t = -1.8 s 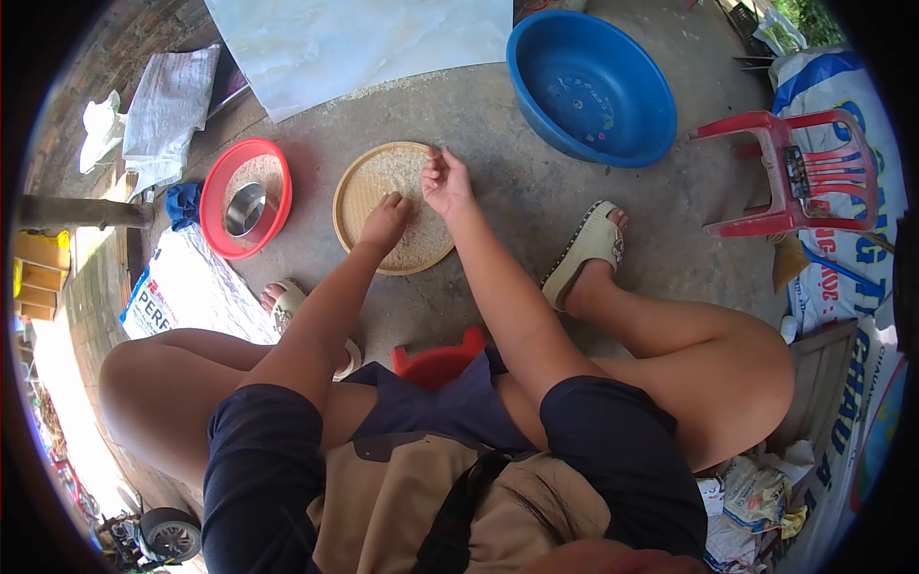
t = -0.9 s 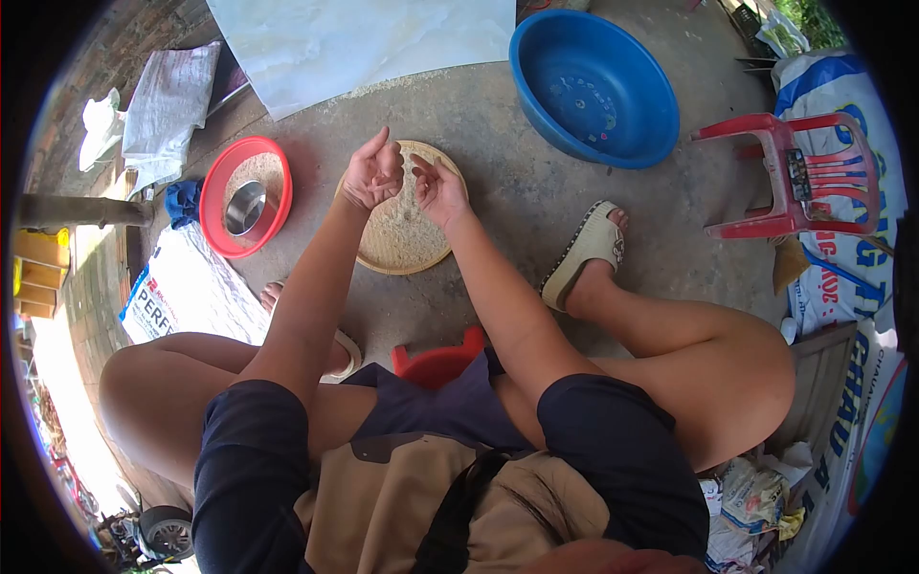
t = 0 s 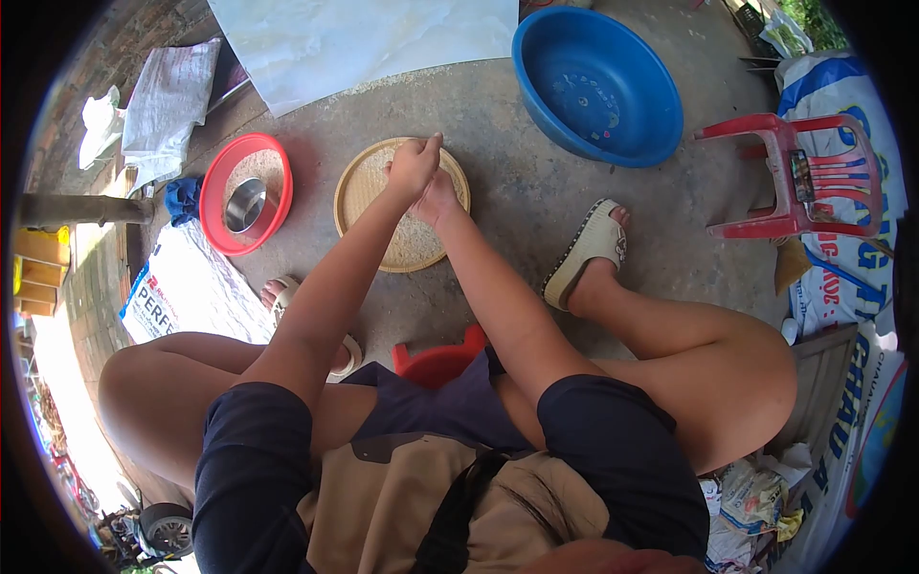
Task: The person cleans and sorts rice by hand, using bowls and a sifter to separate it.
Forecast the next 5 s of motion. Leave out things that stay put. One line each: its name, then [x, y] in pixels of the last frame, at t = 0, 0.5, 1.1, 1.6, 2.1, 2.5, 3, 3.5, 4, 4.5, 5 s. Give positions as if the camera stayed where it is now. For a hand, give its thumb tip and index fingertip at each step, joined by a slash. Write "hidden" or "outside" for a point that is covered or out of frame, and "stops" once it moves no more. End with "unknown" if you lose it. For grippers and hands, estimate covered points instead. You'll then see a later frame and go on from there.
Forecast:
left hand: [436, 134]/[434, 161] [441, 143]/[449, 156] [434, 153]/[436, 126] [395, 138]/[385, 126] [428, 207]/[430, 193] [391, 166]/[392, 177] [432, 109]/[412, 139] [436, 145]/[436, 138] [413, 200]/[413, 192] [415, 160]/[408, 144] [417, 194]/[410, 166]
right hand: [422, 154]/[408, 156] [432, 159]/[422, 158] [426, 150]/[400, 141] [449, 154]/[433, 158] [463, 167]/[444, 168] [464, 171]/[445, 173] [436, 161]/[412, 171] [444, 153]/[433, 157] [447, 183]/[445, 186] [442, 161]/[445, 164] [558, 41]/[557, 61]

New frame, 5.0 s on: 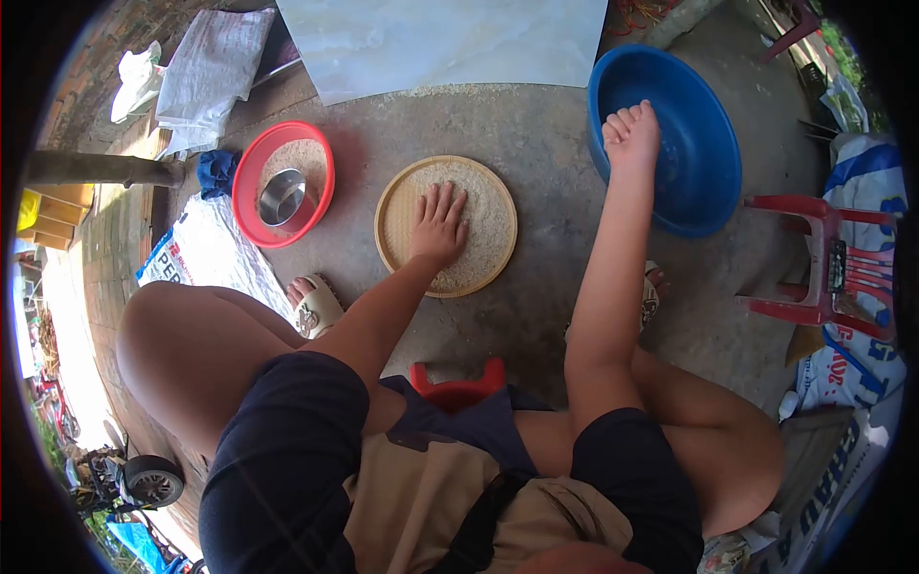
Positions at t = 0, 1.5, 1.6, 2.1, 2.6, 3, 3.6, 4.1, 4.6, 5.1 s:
small steel bowl: [283, 198] [226, 180] [219, 176] [179, 182] [364, 185] [365, 125] [360, 132] stops
left hand: [465, 222]/[462, 191] [231, 205]/[217, 179] [216, 200]/[203, 175] [178, 201]/[166, 177] [335, 179]/[347, 165] [361, 145]/[345, 146] [419, 181]/[436, 184] [420, 180]/[442, 182] [428, 190]/[449, 195] [400, 189]/[418, 191]
right hand: [644, 98]/[640, 123] [335, 152]/[348, 154] [333, 154]/[345, 156] [342, 163]/[355, 164] [342, 156]/[354, 159] [446, 161]/[455, 162] [433, 191]/[434, 190] [448, 252]/[455, 236] [430, 206]/[438, 201] [464, 235]/[471, 228]

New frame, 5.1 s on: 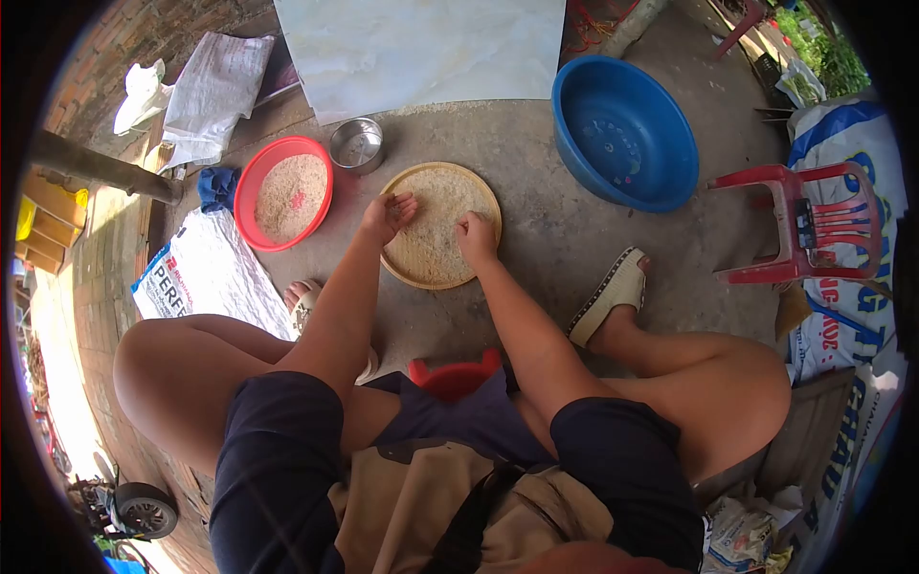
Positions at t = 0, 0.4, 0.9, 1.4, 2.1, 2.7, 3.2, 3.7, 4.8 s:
left hand: [393, 194]/[410, 195] [421, 183]/[437, 185] [397, 186]/[416, 185] [400, 182]/[412, 187] [417, 191]/[432, 198] [400, 194]/[397, 212] [407, 115]/[404, 147] [412, 194]/[412, 205] [417, 200]/[428, 207]
right hand: [454, 231]/[459, 225] [432, 198]/[444, 176] [448, 216]/[448, 214] [442, 237]/[451, 226] [415, 209]/[423, 202] [449, 243]/[454, 237] [450, 240]/[456, 238] [452, 228]/[459, 227] [444, 220]/[444, 217]

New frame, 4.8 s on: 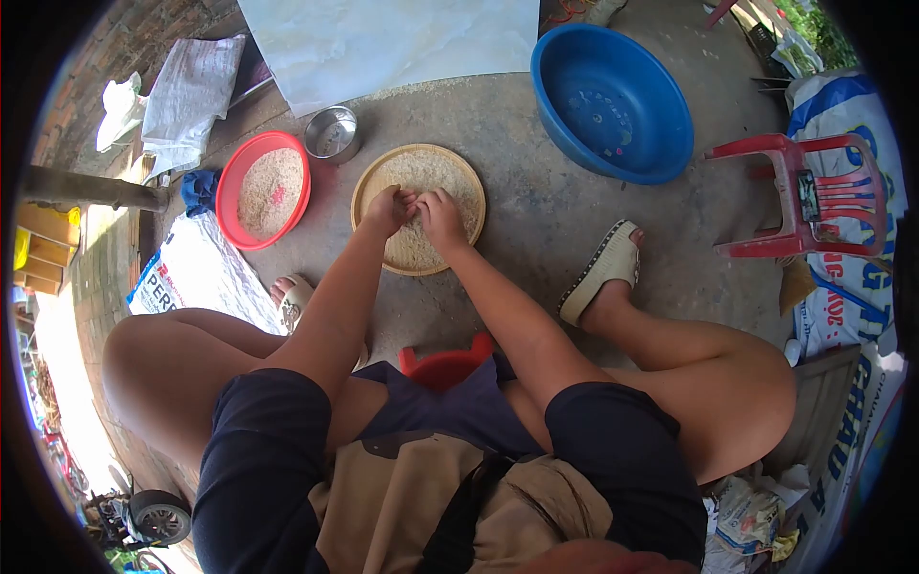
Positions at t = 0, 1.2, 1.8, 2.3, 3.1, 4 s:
left hand: [397, 185]/[409, 191] [389, 182]/[404, 184] [398, 182]/[412, 186] [412, 172]/[423, 181] [455, 183]/[444, 191] [425, 201]/[416, 170]
right hand: [422, 204]/[422, 201] [435, 213]/[440, 202] [421, 201]/[422, 198] [446, 181]/[447, 181] [448, 183]/[442, 181] [462, 184]/[447, 187]

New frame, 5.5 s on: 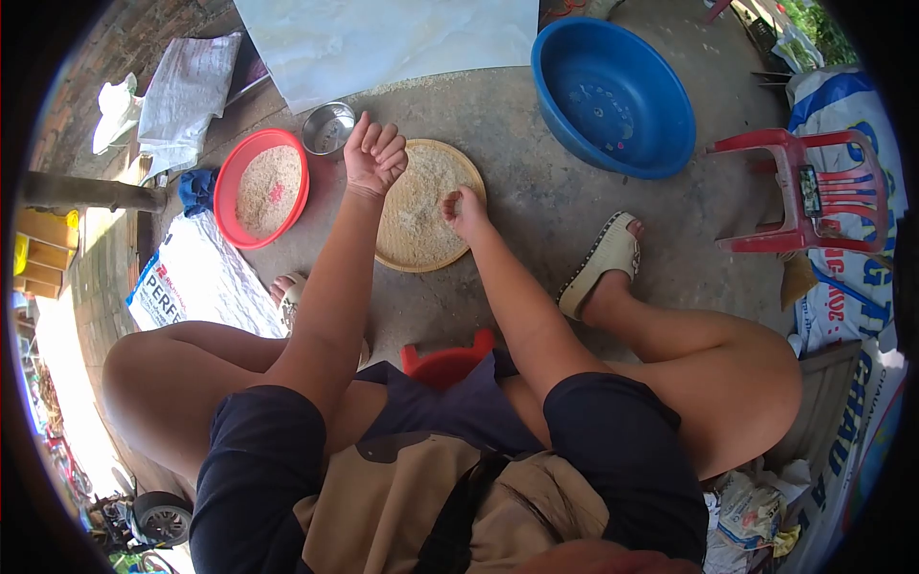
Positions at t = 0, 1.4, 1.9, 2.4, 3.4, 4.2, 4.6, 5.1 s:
left hand: [366, 114]/[364, 153] [378, 180]/[397, 176] [383, 193]/[399, 191] [383, 193]/[397, 191] [388, 188]/[404, 185] [416, 173]/[439, 173] [402, 180]/[416, 172] [389, 183]/[403, 175]
right hand: [459, 185]/[450, 195] [412, 208]/[415, 187] [411, 213]/[412, 210] [434, 217]/[440, 205] [431, 153]/[432, 171] [396, 182]/[407, 184] [425, 202]/[431, 178] [435, 219]/[436, 211]

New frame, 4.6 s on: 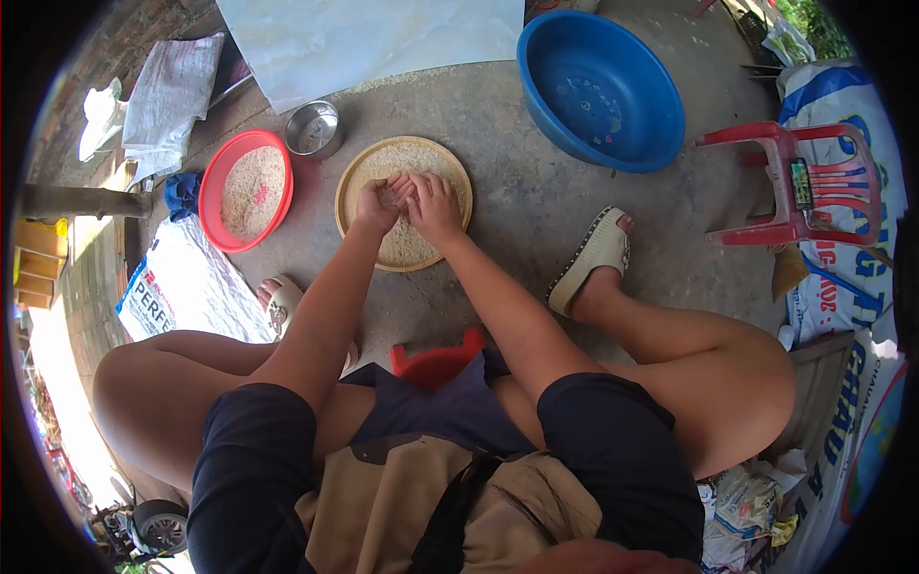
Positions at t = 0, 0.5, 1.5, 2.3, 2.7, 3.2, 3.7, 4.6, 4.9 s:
left hand: [387, 178]/[401, 170] [374, 182]/[387, 173] [390, 181]/[405, 176] [226, 88]/[241, 90] [292, 96]/[298, 101] [640, 264]/[580, 245] outside [331, 211]/[317, 209] [332, 201]/[320, 206]
right hand: [410, 200]/[416, 175] [421, 217]/[422, 210] [424, 149]/[417, 174] [420, 203]/[426, 177] [418, 201]/[425, 175] [418, 204]/[423, 176] [412, 208]/[422, 178] [447, 182]/[462, 173] [451, 182]/[460, 181]

